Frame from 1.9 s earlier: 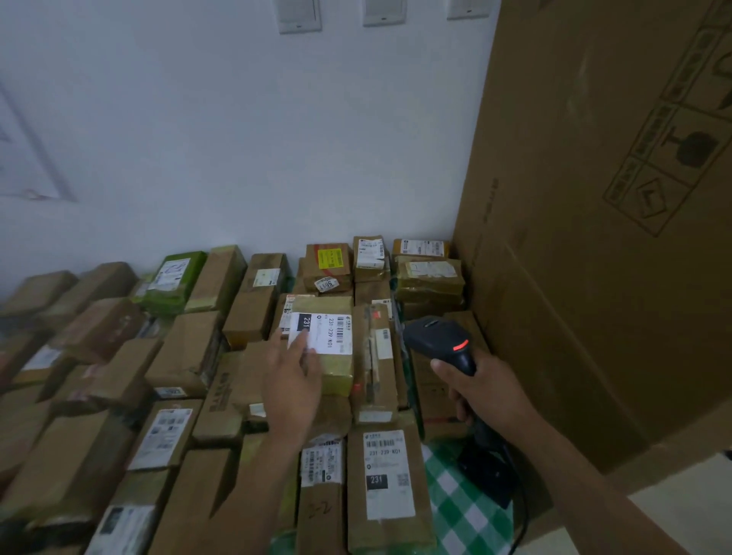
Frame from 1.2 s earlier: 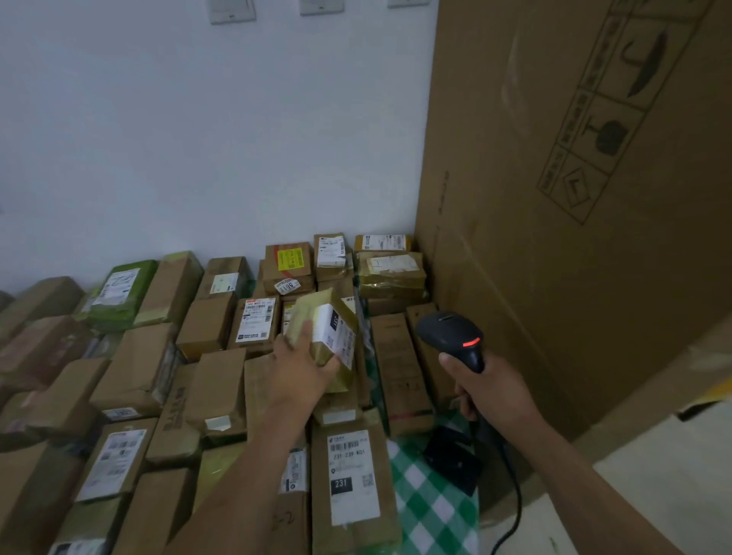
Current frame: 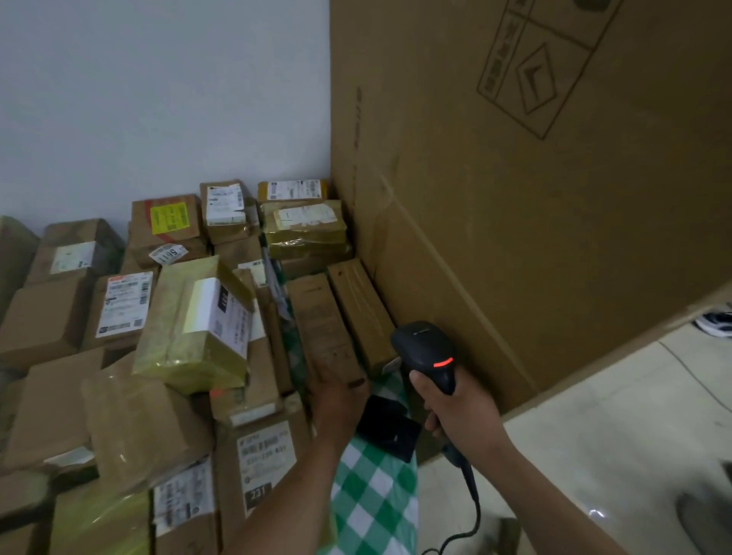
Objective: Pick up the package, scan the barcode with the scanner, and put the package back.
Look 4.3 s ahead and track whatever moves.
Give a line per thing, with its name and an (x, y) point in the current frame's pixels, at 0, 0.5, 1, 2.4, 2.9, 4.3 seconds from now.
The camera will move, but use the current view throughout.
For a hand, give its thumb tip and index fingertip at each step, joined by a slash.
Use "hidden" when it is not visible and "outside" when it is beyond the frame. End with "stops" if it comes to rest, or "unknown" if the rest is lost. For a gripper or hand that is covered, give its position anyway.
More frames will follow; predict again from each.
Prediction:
black handheld barcode scanner: (431, 358) (418, 328) (351, 340) (386, 381) (386, 377) (430, 342)
long brown box with printed Chinese characters: (324, 330) (312, 286) (268, 306) (156, 202) (187, 217) (334, 320)
left hand: (370, 369)/(316, 364) (328, 359)/(302, 325) (324, 402)/(292, 359) (198, 348)/(155, 310) (210, 353)/(166, 316) (367, 374)/(338, 341)
right hand: (412, 372)/(426, 389) (396, 342)/(392, 351) (329, 363)/(331, 352) (353, 391)/(371, 422) (356, 390)/(372, 413) (411, 358)/(427, 378)

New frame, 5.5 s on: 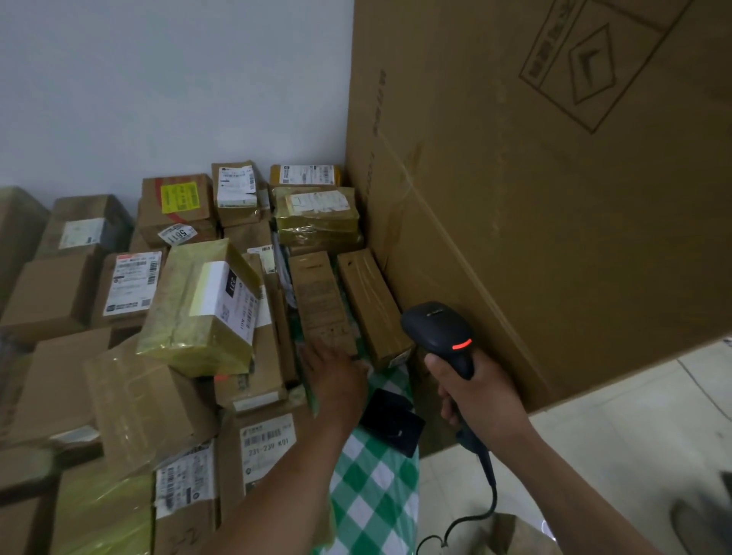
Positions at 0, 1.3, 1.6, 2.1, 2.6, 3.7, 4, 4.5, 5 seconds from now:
black handheld barcode scanner: (447, 342) (445, 314) (416, 294) (441, 319) (434, 339) (461, 310) (456, 306) (375, 272) (404, 221)
yellow-taped box with white label: (202, 308) (202, 308) (202, 308) (202, 308) (202, 308) (202, 308) (202, 308) (210, 300) (294, 245)
long brown box with printed Chinese characters: (321, 307) (318, 330) stops
long brown box with barcode label: (374, 307) (359, 283) (354, 275) (307, 244) (310, 254) (366, 304) stops
left hand: (361, 359)/(326, 340) (343, 346)/(328, 305) (344, 344)/(315, 280) (264, 301)/(263, 231) (269, 308)/(267, 239) (379, 349)/(365, 321) (377, 352)/(369, 311) (233, 301)/(175, 268) (316, 256)/(284, 228)
right hand: (425, 356)/(439, 376) (419, 327)/(417, 328) (393, 312)/(390, 312) (419, 340)/(448, 369) (411, 361)/(442, 386) (441, 326)/(453, 347) (435, 319)/(447, 343) (354, 289)/(368, 321) (386, 236)/(396, 256)

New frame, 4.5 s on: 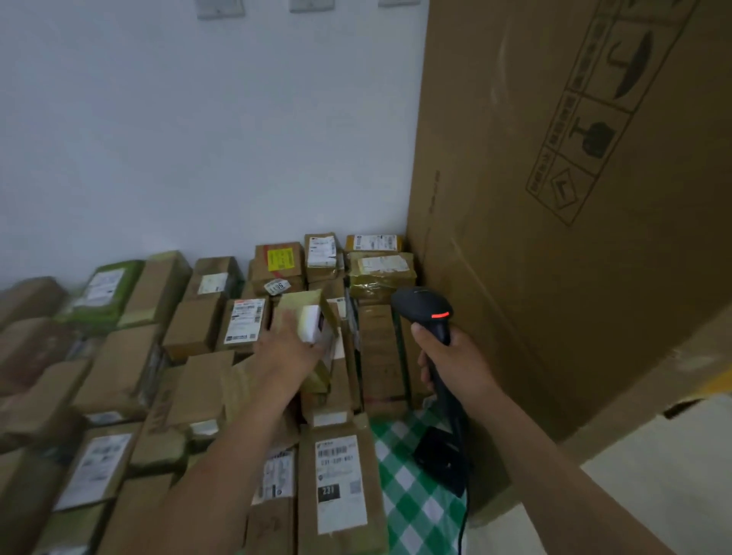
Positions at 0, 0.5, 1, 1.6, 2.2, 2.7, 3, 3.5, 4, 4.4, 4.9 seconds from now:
black handheld barcode scanner: (429, 315) (452, 281) (444, 287) (447, 301) (496, 311) (488, 315) (463, 315) (395, 335) (459, 332) (466, 333) (379, 260)
yellow-taped box with white label: (307, 333) (367, 300) (379, 298) (379, 307) stops
long taped box with red mark: (331, 389) (331, 389) (331, 389) (330, 354) (421, 322) (433, 338) (426, 331) (421, 336) stops
plain brown box with clear tape: (249, 400) (249, 400) (249, 400) (249, 400) (249, 400) (249, 400) (249, 400) (248, 394) (377, 362) (390, 365) (388, 374)
left hand: (323, 334)/(286, 309) (383, 306)/(360, 284) (406, 308)/(377, 289) (359, 350)/(325, 326) (441, 333)/(419, 306) (442, 389)/(440, 332) (414, 357)/(411, 325) (288, 402)/(249, 364) (394, 361)/(372, 332) (413, 358)/(394, 334) (336, 286)/(321, 271)
right hand: (413, 326)/(423, 350) (438, 291)/(445, 306) (430, 295)/(438, 308) (430, 310)/(436, 327) (476, 322)/(482, 332) (471, 326)/(477, 337) (447, 327)/(453, 338) (381, 351)/(393, 365) (443, 345)/(451, 364) (451, 346)/(460, 365) (366, 271)/(375, 284)

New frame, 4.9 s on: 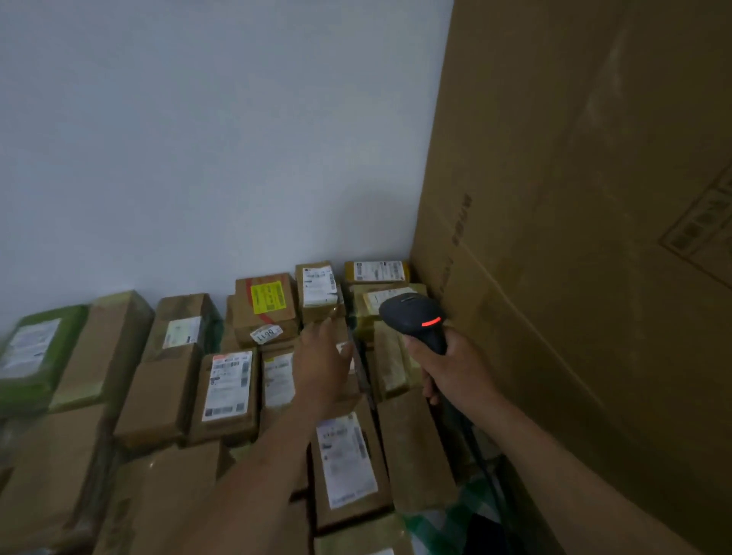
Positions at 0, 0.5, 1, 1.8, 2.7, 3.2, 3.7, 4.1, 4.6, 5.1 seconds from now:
black handheld barcode scanner: (421, 322) (397, 298) (412, 284) (440, 331) (413, 306) (394, 252) (396, 255) (403, 262) (403, 262) (400, 245)
small brown box with large white label: (318, 288) (317, 282) (350, 290) (312, 305) (300, 297) (272, 285) (261, 284) stops
squarish brown box with white label: hidden hidden (325, 293) (325, 293) (325, 293) (325, 293) (325, 293) (324, 294) (325, 279) (365, 262)
left hand: (348, 340)/(326, 320) (344, 295)/(307, 278) (374, 322)/(316, 283) (301, 331)/(283, 282) (293, 311)/(269, 287) (264, 282)/(251, 291) (314, 279)/(305, 263) (352, 305)/(314, 294) (348, 289)/(308, 272) (374, 269)/(325, 252)
right hand: (404, 337)/(418, 354) (384, 309)/(394, 322) (394, 295)/(395, 297) (433, 355)/(442, 363) (405, 325)/(414, 335) (384, 263)/(391, 277) (386, 263)/(391, 275) (392, 270)/(398, 282) (394, 271)/(397, 280) (398, 250)/(387, 267)

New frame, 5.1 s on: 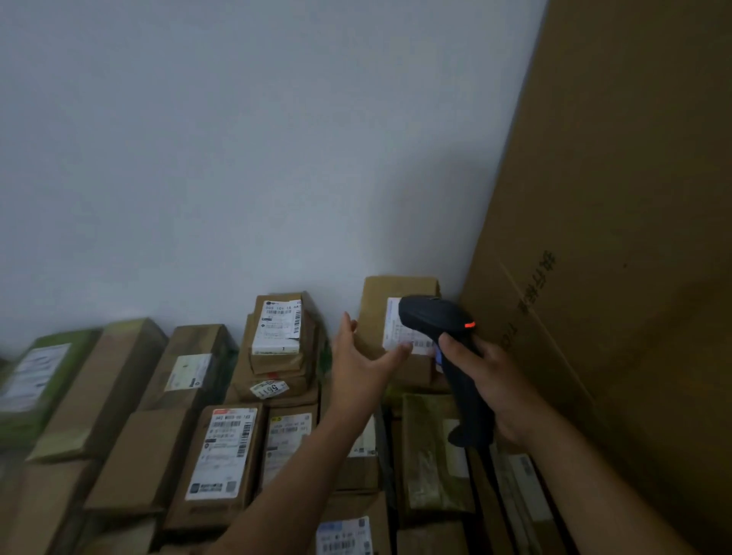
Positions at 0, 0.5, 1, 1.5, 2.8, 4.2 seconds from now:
black handheld barcode scanner: (446, 326) (478, 339) (495, 365) (496, 376) (457, 328) (441, 324)
small brown box with large white label: (279, 331) (279, 331) (279, 331) (279, 331) (279, 331) (347, 319)
squarish brown box with white label: (398, 328) (378, 317) (316, 313) (319, 323) (355, 331) (366, 348)
left hand: (408, 344)/(349, 308) (368, 360)/(329, 299) (307, 363)/(303, 322) (314, 372)/(307, 331) (351, 341)/(328, 318) (366, 343)/(334, 316)
right hand: (442, 339)/(426, 350) (465, 354)/(452, 361) (481, 376)/(482, 410) (482, 390)/(485, 420) (442, 336)/(448, 358) (427, 335)/(434, 352)

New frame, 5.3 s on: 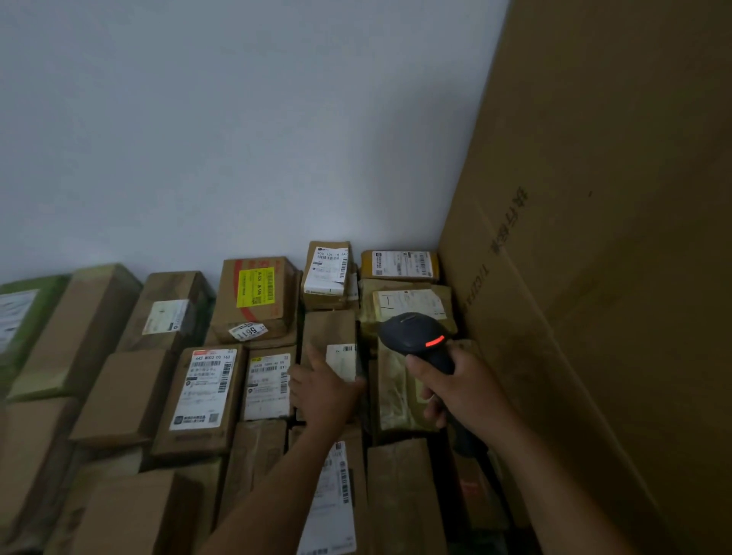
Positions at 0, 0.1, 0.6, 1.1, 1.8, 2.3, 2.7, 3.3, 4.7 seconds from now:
black handheld barcode scanner: (422, 341) (428, 340) (438, 365) (386, 552) outside (399, 372) (332, 339) (394, 310) (442, 344)
flat brown box with small pale label: (332, 357) (325, 346) (345, 376) (221, 444) (241, 441) (206, 382) (200, 392) (206, 398) (206, 398)
white plastic mailer package: hidden hidden hidden (330, 376) (330, 376) (330, 376) (330, 376) (330, 376) (350, 357)
left hand: (365, 377)/(309, 351) (360, 369)/(296, 338) (335, 408)/(306, 349) (193, 434)/(187, 375) (211, 426)/(205, 368) (183, 395)/(171, 367) (196, 397)/(182, 394) (295, 367)/(276, 337) (336, 388)/(318, 345)
right hand: (407, 357)/(417, 368) (411, 358)/(420, 371) (415, 390)/(407, 394) outside outside (378, 396)/(396, 428) (317, 357)/(335, 382) (379, 324)/(391, 349) (424, 365)/(409, 370)

